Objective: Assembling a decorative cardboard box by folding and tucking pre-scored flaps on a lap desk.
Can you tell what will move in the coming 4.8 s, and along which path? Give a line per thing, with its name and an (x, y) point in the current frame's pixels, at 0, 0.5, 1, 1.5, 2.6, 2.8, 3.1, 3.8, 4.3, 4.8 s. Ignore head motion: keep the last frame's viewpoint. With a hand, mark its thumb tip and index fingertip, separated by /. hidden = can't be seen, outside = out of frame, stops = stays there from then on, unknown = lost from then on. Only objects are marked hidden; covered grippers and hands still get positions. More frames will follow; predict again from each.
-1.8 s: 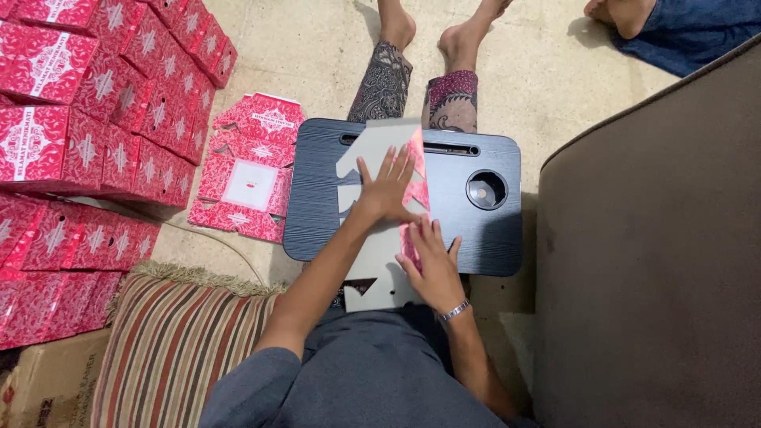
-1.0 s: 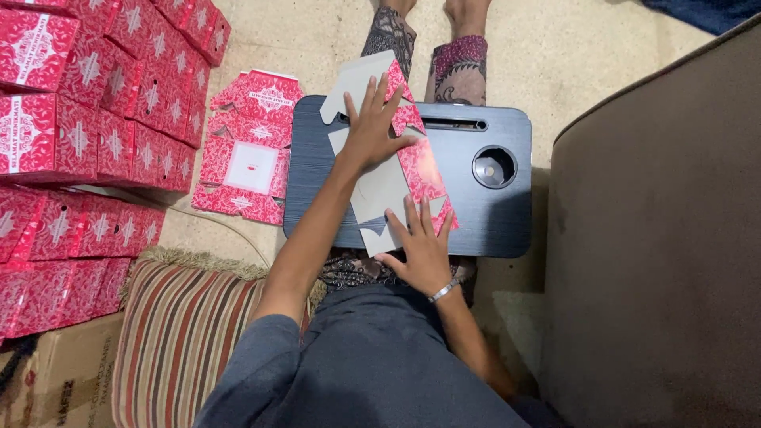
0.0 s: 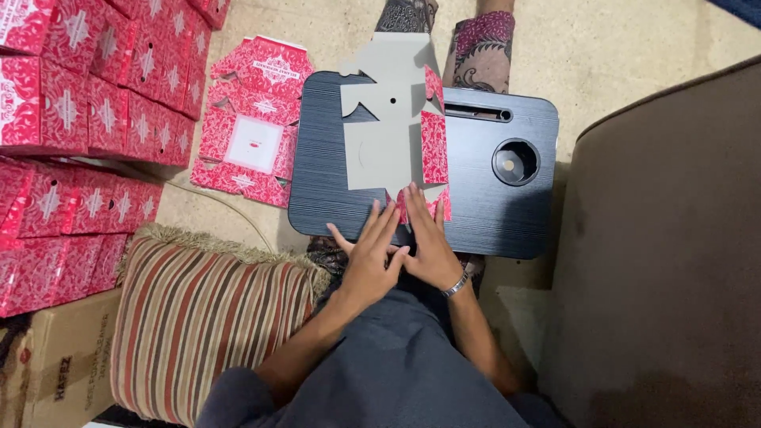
pink patterned cardboard box: (396, 128) (392, 142) (396, 144) (396, 145) (383, 151) (384, 150) (391, 149) (409, 144) stops
left hand: (406, 235)/(391, 201) (405, 257)/(397, 222) (395, 273)/(387, 232) (378, 273)/(384, 232) (378, 242)/(345, 193) (388, 223)/(345, 177) (384, 204)/(318, 173) (428, 250)/(410, 208) (422, 278)/(414, 233) (421, 284)/(416, 238)
right hand: (390, 250)/(403, 190) (396, 252)/(398, 211) (392, 258)/(390, 225) (390, 247)/(383, 209) (376, 270)/(384, 236) (378, 265)/(387, 246) (386, 244)/(397, 239) (408, 224)/(415, 224) (387, 229)/(385, 222) (382, 210)/(383, 197)

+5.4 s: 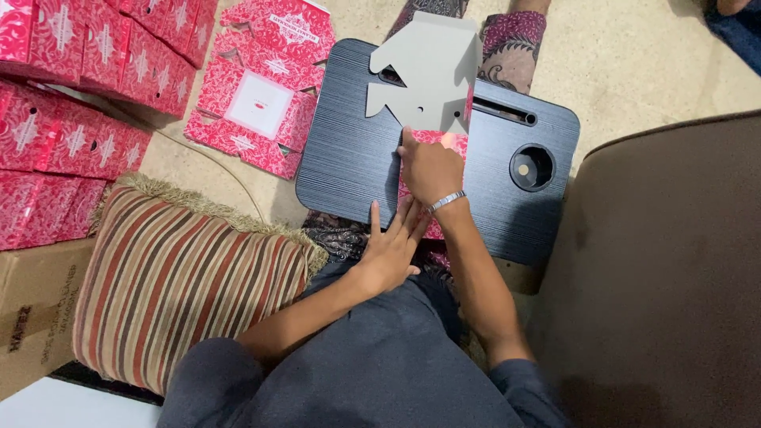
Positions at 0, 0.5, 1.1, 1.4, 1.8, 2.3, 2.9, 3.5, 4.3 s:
pink patterned cardboard box: (433, 131) (431, 134) (421, 166) (421, 186) stops
left hand: (418, 271)/(429, 214) (417, 264)/(428, 235) (410, 275)/(414, 257) (366, 191)/(368, 174) (381, 170)/(365, 142) (381, 170)/(364, 139) (419, 211)/(421, 169) (401, 220)/(396, 190) (395, 167)/(396, 131)
right hand: (404, 152)/(405, 135) (392, 185)/(403, 150) (385, 222)/(396, 182) (382, 243)/(395, 200) (393, 230)/(398, 205) (407, 197)/(433, 175) (414, 204)/(432, 163) (408, 199)/(412, 165) (408, 199)/(411, 166)

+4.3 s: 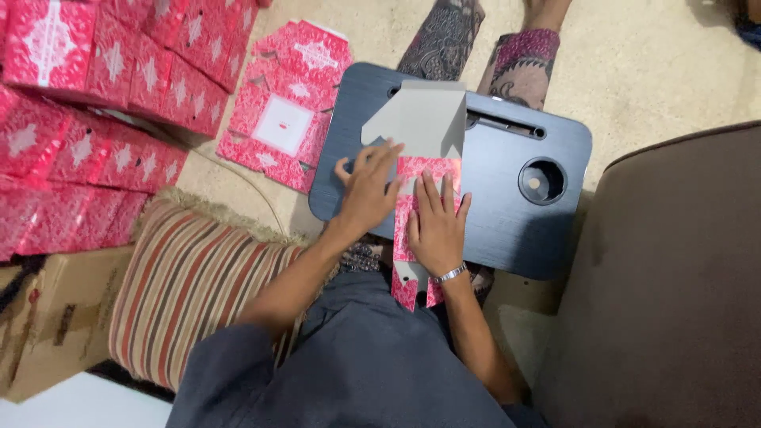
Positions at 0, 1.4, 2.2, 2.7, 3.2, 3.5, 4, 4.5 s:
left hand: (400, 180)/(401, 146) (400, 181)/(409, 156) (397, 186)/(398, 171) (400, 188)/(389, 123) (399, 192)/(390, 99) (400, 193)/(392, 95) (402, 195)/(393, 92) (396, 173)/(385, 124)
right hand: (412, 211)/(416, 179) (400, 196)/(412, 143) (402, 178)/(396, 152) (401, 175)/(398, 155) (401, 176)/(397, 154) (402, 176)/(397, 153) (402, 178)/(396, 156) (438, 210)/(435, 183)

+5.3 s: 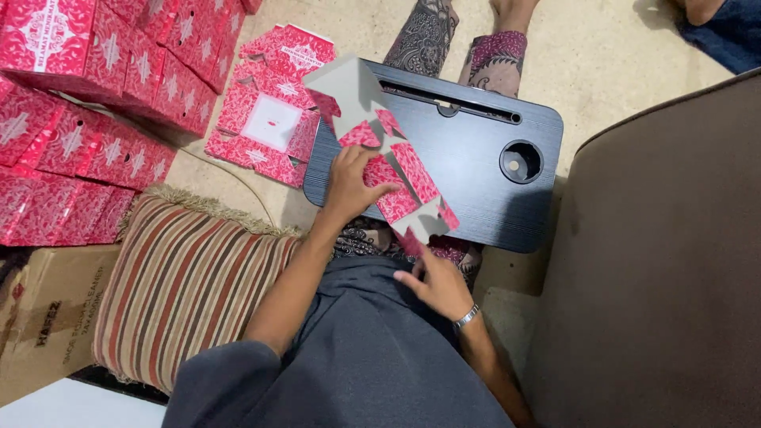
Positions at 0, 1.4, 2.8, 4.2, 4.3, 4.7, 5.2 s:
pink patterned cardboard box: (383, 160) (399, 220) (419, 191) (392, 131) (389, 130) (398, 136) (414, 157)
left hand: (402, 189)/(381, 158) (414, 214)/(416, 195) (419, 221)/(417, 182) (376, 166)/(387, 149) (373, 166)/(383, 152) (386, 180)/(373, 178) (387, 176)/(385, 176)
right hand: (399, 276)/(408, 238) (459, 225)/(458, 197) (451, 234)/(456, 225) (391, 225)/(386, 197) (392, 219)/(388, 190) (390, 194)/(395, 167) (422, 183)/(432, 177)

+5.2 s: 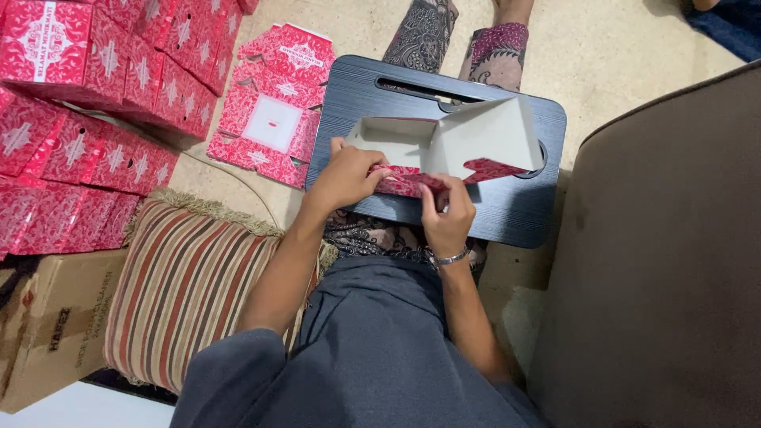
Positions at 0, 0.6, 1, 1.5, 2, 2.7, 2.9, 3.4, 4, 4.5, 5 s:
pink patterned cardboard box: (414, 155) (427, 193) (430, 208) (443, 209) (441, 208) (432, 167) (438, 175) (444, 171) (428, 236) (424, 260) (418, 264)
left hand: (387, 174)/(386, 174) (416, 211)/(429, 173) (430, 231)/(437, 172) (433, 253)/(426, 186) (426, 223)/(426, 195) (439, 240)/(449, 207) (433, 238)/(439, 221) (457, 118)/(458, 55) (415, 190)/(426, 188) (431, 232)/(433, 232) (410, 231)/(419, 233)
right hand: (422, 181)/(432, 174) (432, 208)/(439, 189) (437, 212)/(437, 203) (456, 211)/(456, 205) (445, 217)/(443, 213) (445, 205)/(445, 206) (460, 208)/(455, 212) (498, 177)/(555, 149) (488, 203)/(475, 196) (444, 239)/(447, 237) (442, 239)/(448, 245)

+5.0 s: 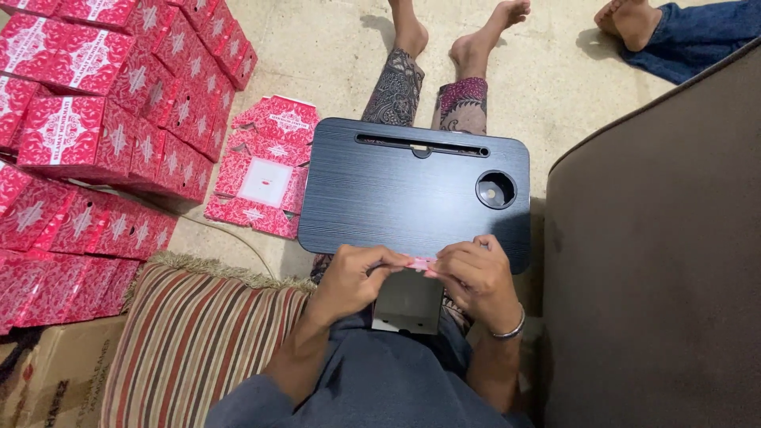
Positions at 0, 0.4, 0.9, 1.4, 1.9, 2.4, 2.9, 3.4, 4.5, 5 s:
pink patterned cardboard box: (409, 295) (411, 248) (418, 187) (415, 172) (419, 183) (423, 193) (423, 196) (427, 196) (428, 182) (426, 182)
left hand: (399, 265)/(407, 265) (400, 214)/(413, 212) (387, 196)/(384, 165) (381, 150)/(399, 127) (386, 164)/(397, 138) (394, 183)/(399, 152) (391, 187)/(398, 157) (392, 188)/(399, 160) (399, 194)/(397, 157) (397, 202)/(396, 205)
right hand: (429, 269)/(435, 275) (453, 218)/(464, 222) (445, 226)/(469, 191) (441, 222)/(471, 173) (452, 210)/(463, 208) (455, 203)/(459, 215) (457, 205)/(457, 215) (462, 206)/(463, 217) (462, 208)/(481, 193) (444, 216)/(447, 212)

